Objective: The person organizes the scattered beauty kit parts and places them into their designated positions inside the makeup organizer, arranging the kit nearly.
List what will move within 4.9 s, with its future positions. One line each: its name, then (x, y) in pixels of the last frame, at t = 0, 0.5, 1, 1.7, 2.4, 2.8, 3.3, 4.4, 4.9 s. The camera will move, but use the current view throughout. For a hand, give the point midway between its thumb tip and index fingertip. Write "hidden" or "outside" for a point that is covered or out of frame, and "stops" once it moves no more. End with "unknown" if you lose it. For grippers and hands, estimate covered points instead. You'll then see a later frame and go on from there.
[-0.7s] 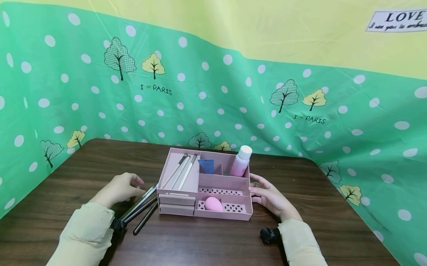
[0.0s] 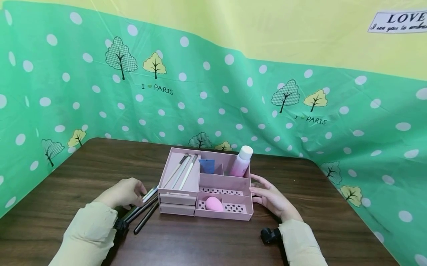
gold-handled makeup brush: (135, 205) (134, 204) (133, 200) (133, 190) (135, 191) (137, 193) (138, 193) (146, 177) (147, 173)
left hand: (149, 201) (149, 201) (148, 194) (152, 185) (158, 182) (160, 183) (162, 181) (169, 167) (171, 167)

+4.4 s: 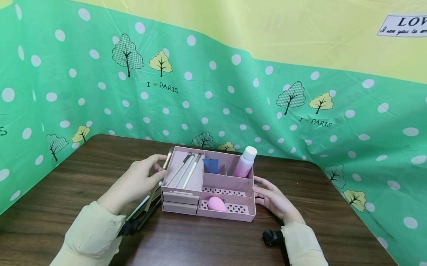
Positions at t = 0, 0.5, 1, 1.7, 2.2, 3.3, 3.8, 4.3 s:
gold-handled makeup brush: (161, 177) (164, 174) (169, 171) (177, 163) (180, 160) (187, 168) stops
left hand: (173, 165) (175, 166) (182, 164) (191, 155) (193, 151) (199, 162) stops

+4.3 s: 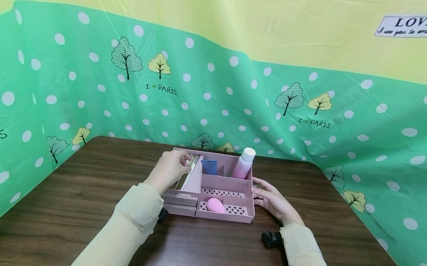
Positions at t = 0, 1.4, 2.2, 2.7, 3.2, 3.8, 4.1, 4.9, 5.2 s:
left hand: (197, 165) (171, 169) (169, 170) (169, 172) (168, 177) (167, 182) (165, 184) (158, 192) (156, 196)

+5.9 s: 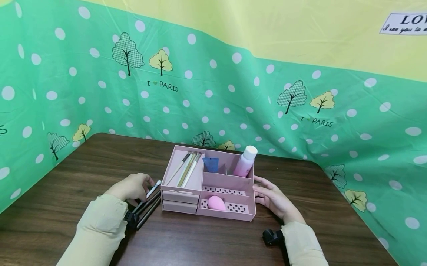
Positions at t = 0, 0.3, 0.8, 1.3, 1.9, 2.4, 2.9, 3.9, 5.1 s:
white makeup brush: (144, 199) (143, 198) (143, 195) (148, 194) (152, 196) (154, 190) (156, 173) (167, 164) (195, 159)
left hand: (153, 196) (152, 193) (153, 190) (158, 188) (164, 188) (167, 178) (166, 164) (176, 157) (205, 154)

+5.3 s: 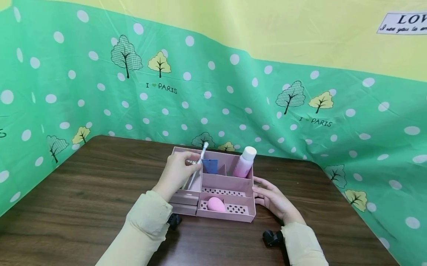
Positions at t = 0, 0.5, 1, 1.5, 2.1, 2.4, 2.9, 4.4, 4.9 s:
white makeup brush: (197, 165) (194, 169) (191, 171) stops
left hand: (206, 161) (204, 164) (202, 166) (192, 162) (166, 164) (165, 176) (160, 192) (159, 200) (161, 197)

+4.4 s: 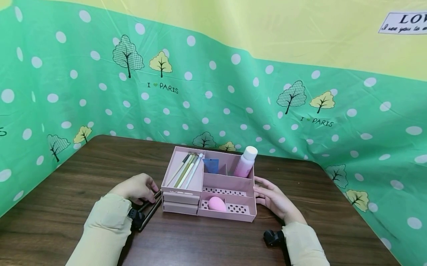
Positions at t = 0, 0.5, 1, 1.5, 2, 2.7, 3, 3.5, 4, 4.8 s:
dark brown cosmetic pen with rose-gold tip: (147, 204) (148, 203) (150, 204) (151, 202) (152, 200) (155, 198) (156, 197) (157, 183) (154, 163) (157, 150)
left hand: (160, 199) (162, 197) (164, 197) (165, 193) (167, 187) (169, 185) (170, 182) (169, 170) (159, 148) (159, 134)

